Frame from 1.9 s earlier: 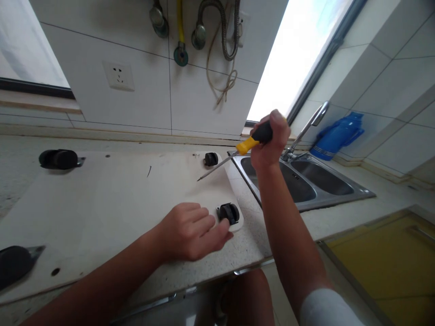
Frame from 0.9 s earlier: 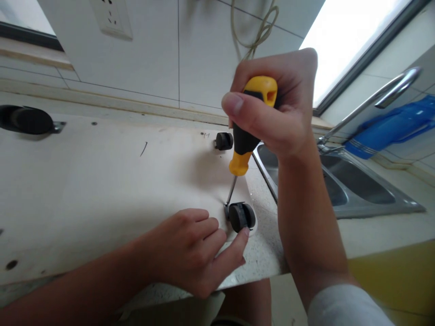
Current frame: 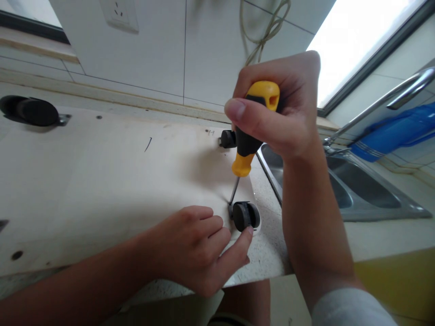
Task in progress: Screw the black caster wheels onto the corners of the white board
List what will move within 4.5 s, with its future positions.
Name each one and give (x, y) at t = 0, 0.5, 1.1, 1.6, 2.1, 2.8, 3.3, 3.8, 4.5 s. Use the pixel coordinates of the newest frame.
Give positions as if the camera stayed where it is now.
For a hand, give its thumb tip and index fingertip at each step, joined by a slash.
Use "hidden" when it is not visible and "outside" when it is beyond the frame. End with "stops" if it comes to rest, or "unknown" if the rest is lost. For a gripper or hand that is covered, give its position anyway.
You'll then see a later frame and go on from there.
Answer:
yellow and black screwdriver: (245, 152) (242, 158) (246, 165) (256, 162) (265, 164) (268, 169) (264, 169) (260, 170) (261, 166)
small metal screw: (230, 206) (229, 205) hidden (232, 209) (232, 211) (227, 212) stops
left hand: (243, 250)/(251, 231) (244, 251)/(252, 231) (243, 252)/(251, 232) (242, 250)/(251, 232) (243, 248)/(251, 231) (244, 248)/(251, 231) (241, 245)/(247, 233) (239, 242)/(246, 232) (240, 241)/(245, 232)
right hand: (210, 105)/(246, 128) (196, 134)/(234, 134) unknown

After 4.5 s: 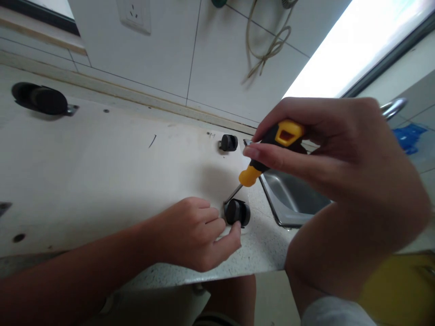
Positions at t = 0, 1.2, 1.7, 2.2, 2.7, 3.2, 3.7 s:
right hand: (248, 156)/(255, 151) (244, 170)/(277, 153) (264, 184)/(255, 150) (269, 186)/(260, 146) (262, 179)/(263, 148) (252, 179)/(260, 149) (246, 170)/(267, 148)

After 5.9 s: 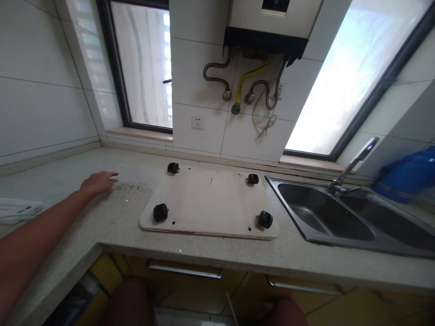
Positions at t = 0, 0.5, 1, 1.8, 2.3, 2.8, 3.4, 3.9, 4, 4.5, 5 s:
yellow and black screwdriver: hidden hidden outside outside outside outside outside outside outside (314, 252) (296, 230)
small metal screw: hidden hidden (216, 192) (260, 269) (255, 273) (263, 288) (268, 273) (283, 246) (282, 248) (264, 225) (260, 221)
left hand: (125, 177)/(118, 178) (119, 183)/(114, 186) (210, 195)/(213, 193) (264, 270)/(260, 264) (256, 273)/(253, 272) (264, 287)/(264, 288) (270, 274)/(270, 261) (277, 232)/(273, 213) (272, 228)/(273, 212) (263, 217)/(273, 210) (260, 213)/(274, 208)

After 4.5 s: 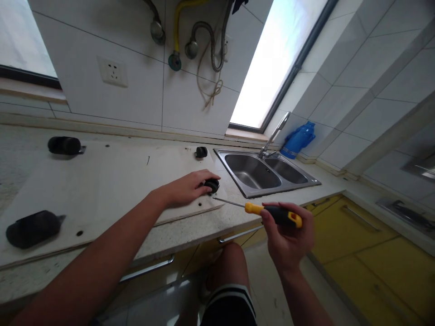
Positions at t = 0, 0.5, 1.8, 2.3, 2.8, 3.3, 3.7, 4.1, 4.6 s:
yellow and black screwdriver: (256, 209) (242, 194) (230, 177) (230, 178) (229, 178) (228, 181) (231, 179) (231, 179) (226, 179)
small metal screw: (214, 197) (209, 194) (205, 196) hidden hidden hidden hidden hidden hidden
right hand: (261, 212)/(280, 207) (245, 191)/(260, 183) (227, 183)/(230, 170) (227, 183)/(231, 169) (227, 175)/(234, 166) (226, 178)/(235, 167) (231, 171)/(239, 167) (231, 184)/(229, 173) (223, 180)/(228, 166)

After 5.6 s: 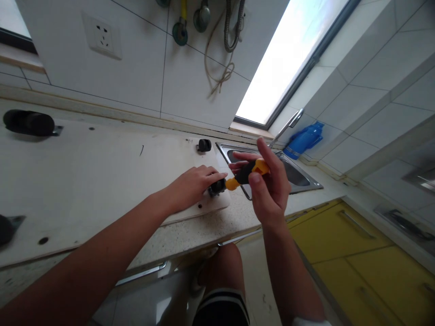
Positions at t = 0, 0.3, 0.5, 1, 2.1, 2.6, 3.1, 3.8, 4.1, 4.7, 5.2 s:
yellow and black screwdriver: (238, 179) (238, 178) (239, 179) (241, 181) (238, 184) (248, 187) (264, 190) (262, 191) (254, 190) (231, 186) (225, 179)
left hand: (206, 183)/(227, 178) (207, 182)/(224, 174) (207, 183)/(224, 175) (205, 182)/(226, 177) (205, 186)/(229, 180) (211, 188)/(226, 181) (215, 188)/(223, 181) (214, 189)/(221, 181) (212, 181)/(221, 171) (212, 196)/(227, 181) (214, 198)/(224, 188)
right hand: (250, 175)/(255, 145) (257, 176)/(258, 150) (262, 177)/(258, 157) (266, 179)/(260, 162) (248, 174)/(267, 164) (267, 182)/(267, 155) (268, 171)/(263, 166) (286, 177)/(283, 182) unknown

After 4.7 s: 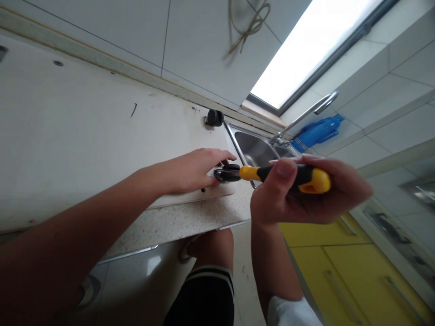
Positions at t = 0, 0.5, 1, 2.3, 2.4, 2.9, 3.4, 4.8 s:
yellow and black screwdriver: (262, 174) (255, 163) (254, 144) (253, 144) (255, 148) (254, 143) (256, 147) (289, 125)
left hand: (219, 181)/(238, 166) (220, 182)/(234, 173) (219, 181)/(227, 176) (222, 178)/(225, 173) (222, 179)/(225, 174) (217, 177)/(225, 168) (214, 170)/(222, 169) (213, 169)/(221, 169)
right hand: (290, 161)/(299, 163) (276, 136)/(286, 137) (258, 111)/(270, 121) (246, 142)/(266, 122) (244, 145)/(273, 127) (249, 155)/(263, 132) (254, 140)/(277, 135) (296, 81)/(313, 98)

